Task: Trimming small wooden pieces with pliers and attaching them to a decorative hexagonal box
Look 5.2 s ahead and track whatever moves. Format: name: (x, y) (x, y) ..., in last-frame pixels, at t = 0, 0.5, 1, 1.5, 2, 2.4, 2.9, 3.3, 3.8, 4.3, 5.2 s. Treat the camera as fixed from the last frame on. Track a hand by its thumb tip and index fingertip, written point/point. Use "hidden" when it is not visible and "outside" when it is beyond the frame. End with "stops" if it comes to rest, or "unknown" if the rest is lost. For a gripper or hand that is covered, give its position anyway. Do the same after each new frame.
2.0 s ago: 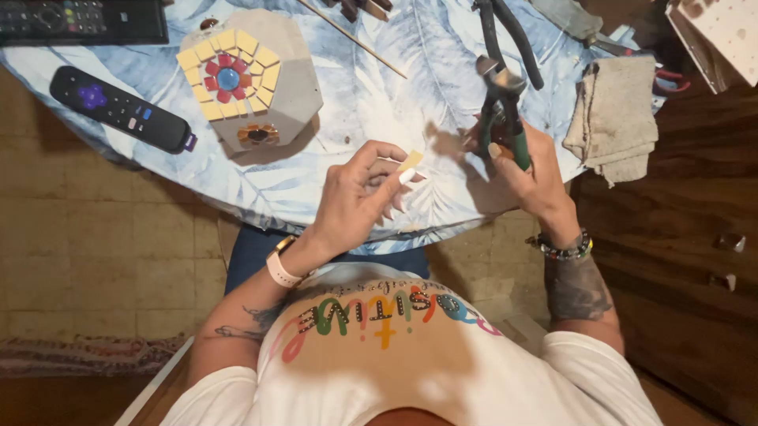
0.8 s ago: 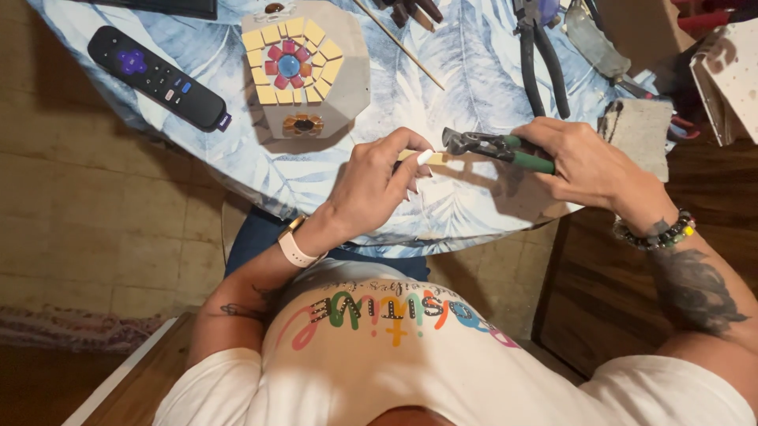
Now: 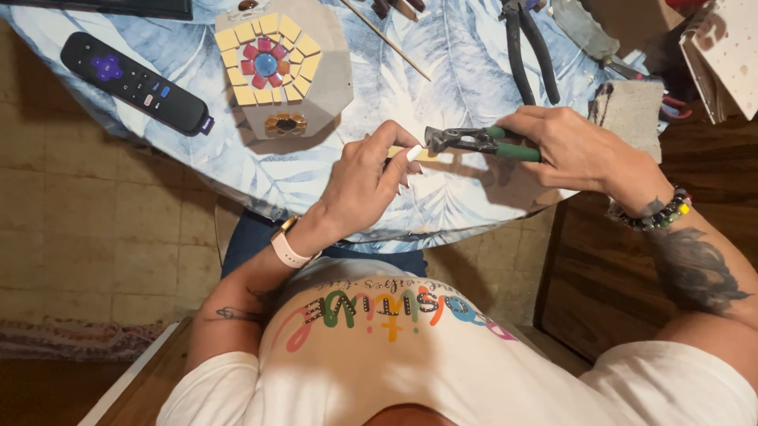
green-handled tile nippers: (481, 141) (480, 143) (478, 144) (480, 144) (480, 142) (481, 141) (571, 103) (587, 156) (537, 149) (525, 168) (485, 215)
long yellow tile strip: (411, 154) (407, 152) (406, 152) (407, 151) (408, 149) (409, 149) (456, 106) (447, 58) stops
small square yellow tile: hidden hidden hidden hidden hidden hidden hidden hidden hidden (397, 188) (397, 203)
left hand: (404, 151)/(409, 151) (405, 150)/(409, 148) (405, 150)/(409, 146) (406, 148)/(410, 146) (407, 147)/(412, 142) (411, 147)/(416, 144) (433, 125)/(462, 106) (411, 151)/(419, 123) (411, 158)/(414, 156) (385, 177)/(412, 178) (384, 189)/(401, 201)
right hand: (526, 156)/(497, 133) (528, 160)/(495, 137) (524, 162)/(496, 135) (526, 157)/(501, 143) (524, 154)/(500, 135) (520, 150)/(504, 138) (554, 134)/(546, 130) (519, 196)/(524, 170) (475, 189)/(475, 157) (455, 211)/(456, 185) (399, 226)/(427, 202)

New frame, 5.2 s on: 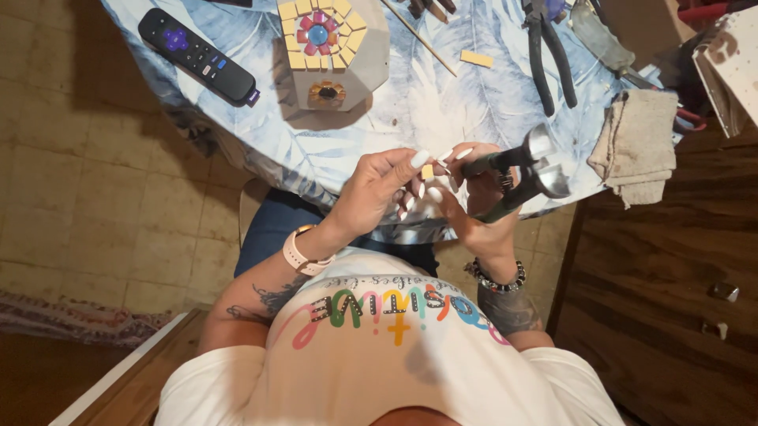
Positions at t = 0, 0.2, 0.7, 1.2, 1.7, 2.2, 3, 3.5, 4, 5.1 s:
green-handled tile nippers: (512, 178) (514, 177) (525, 168) (491, 176) (512, 178) (511, 175) (519, 184) (522, 181) (526, 179) (535, 176)
small square yellow tile: (428, 172) (427, 165) (442, 156) (449, 170) (460, 167) (470, 164) (478, 175) (489, 165) (490, 165) (501, 160)
left hand: (417, 155)/(430, 171) (418, 153)/(434, 157) (434, 155)/(440, 150) (437, 166)/(444, 142) (458, 166)/(454, 184) (463, 154)/(454, 180) (474, 164)/(481, 175) (485, 150)/(465, 174) (485, 158)/(468, 170) (497, 153)/(488, 161)
right hand: (430, 187)/(458, 165) (431, 181)/(462, 164) (451, 176)/(481, 158) (454, 171)/(473, 159) (469, 185)/(486, 165) (538, 197)/(529, 171) (539, 205)/(544, 185) (568, 205)/(552, 191) (567, 201)/(549, 179) (575, 199)/(570, 194)

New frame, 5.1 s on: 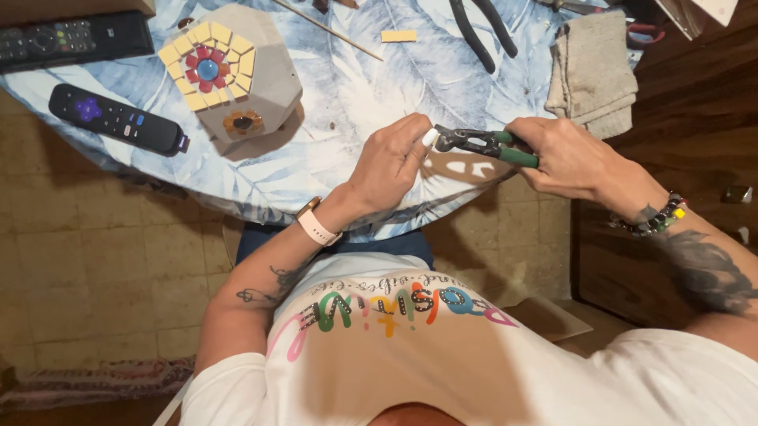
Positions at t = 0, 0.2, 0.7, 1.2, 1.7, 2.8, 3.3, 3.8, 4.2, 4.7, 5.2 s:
green-handled tile nippers: (484, 143) (490, 142) (489, 140) (486, 142) (488, 144) (489, 146) (510, 115) (485, 44) (474, 50) stops
small square yellow tile: (434, 142) (438, 141) (439, 138) (441, 138) (446, 139) (449, 140) (435, 131) (397, 154) hidden hidden hidden
left hand: (425, 137)/(423, 146) (428, 137)/(423, 148) (431, 134)/(427, 147) (434, 133)/(429, 146) (441, 132)/(434, 150) (444, 133)/(438, 149) (425, 132)/(430, 148) (376, 158)/(409, 168) (350, 165)/(351, 180) (250, 171)/(237, 190) (221, 166)/(215, 186)
right hand: (530, 156)/(524, 152) (536, 156)/(532, 152) (515, 156)/(512, 131) (517, 165)/(510, 134) (510, 162)/(519, 150) (510, 161)/(514, 151) (510, 156)/(512, 128) (477, 98)/(524, 58) (460, 92)/(507, 56) (217, 120)/(218, 83) (168, 102)/(179, 83)

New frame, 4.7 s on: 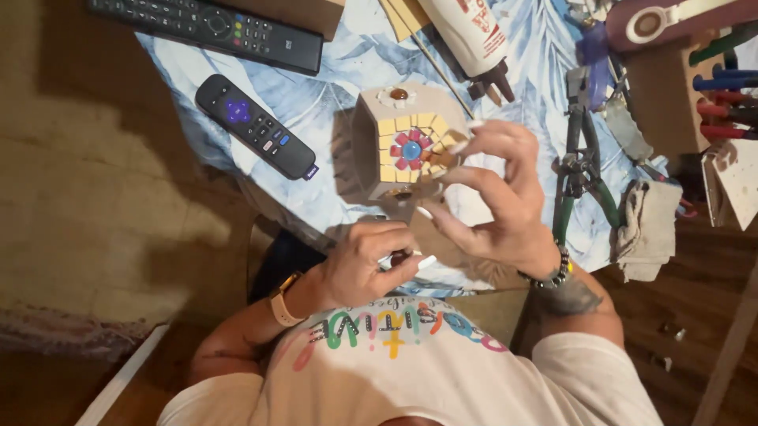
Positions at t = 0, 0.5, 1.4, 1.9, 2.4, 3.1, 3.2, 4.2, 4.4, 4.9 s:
small square yellow tile: hidden hidden hidden hidden hidden (479, 228) (477, 231) (431, 208) (412, 194) (405, 183)
left hand: (423, 252)/(403, 265) (398, 238)/(381, 252) (451, 248)/(454, 247) (470, 257)/(489, 246) (473, 266)/(487, 243) (436, 251)/(472, 206) (431, 257)/(472, 207) (370, 271)/(413, 236) (335, 260)/(369, 237) (320, 234)/(345, 230)
right hand: (423, 203)/(445, 177) (400, 180)/(417, 168) (536, 184)/(546, 170) (491, 253)/(494, 251) (504, 267)/(514, 268) (502, 243)/(530, 213) (500, 243)/(534, 215) (426, 208)/(443, 199) (408, 192)/(427, 189) (406, 186)/(421, 176)

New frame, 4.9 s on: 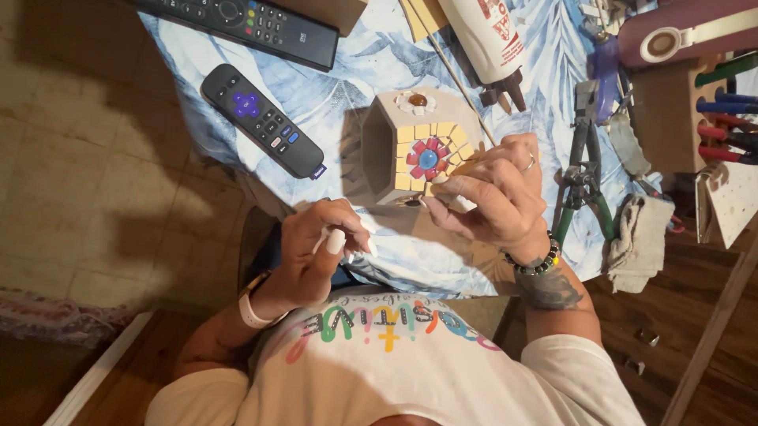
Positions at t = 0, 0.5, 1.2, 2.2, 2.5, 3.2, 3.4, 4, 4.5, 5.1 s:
small square yellow tile: (426, 189) (429, 189) (432, 186) (432, 186) (432, 187) (432, 188) (432, 188) (447, 256) (516, 329) (529, 310)
left hand: (338, 237)/(361, 233) (340, 234)/(361, 234) (337, 233)/(361, 232) (339, 232)/(360, 232) (336, 229)/(359, 230) (338, 231)/(360, 231) (338, 231)/(360, 231) (396, 274)/(408, 285) (515, 318)/(504, 330) (522, 282)/(498, 296)
right hand: (426, 192)/(443, 184) (426, 196)/(445, 183) (426, 194)/(448, 178) (426, 192)/(442, 175) (423, 201)/(446, 179) (425, 195)/(442, 182) (427, 195)/(440, 185) (468, 257)/(467, 267) (559, 303)/(561, 307) (566, 230)/(577, 236)

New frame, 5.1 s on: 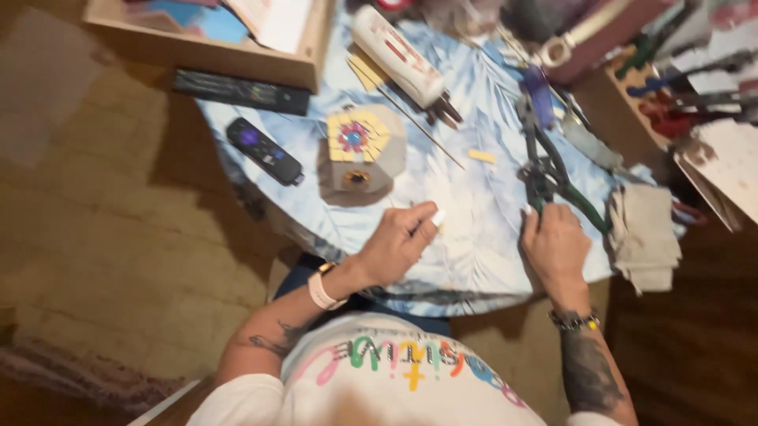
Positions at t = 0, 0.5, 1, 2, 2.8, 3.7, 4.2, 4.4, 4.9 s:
green-handled tile nippers: (547, 189) (585, 199) (550, 218) (500, 240) stops
small square yellow tile: (438, 230) (448, 219) (457, 216) (473, 210) (476, 213) (482, 217) stops
left hand: (437, 215)/(425, 236) (446, 213)/(422, 229) (453, 198)/(445, 216) (467, 198)/(457, 217) (469, 204)/(461, 220) (476, 210)/(470, 223) stops
right hand: (532, 214)/(546, 219) (585, 228)/(592, 250) (530, 239)/(529, 219) (522, 256)/(521, 236) (531, 259)/(529, 240) (532, 267)/(539, 253) (535, 266)/(539, 256) (534, 263)/(539, 255) (529, 260)/(528, 241)

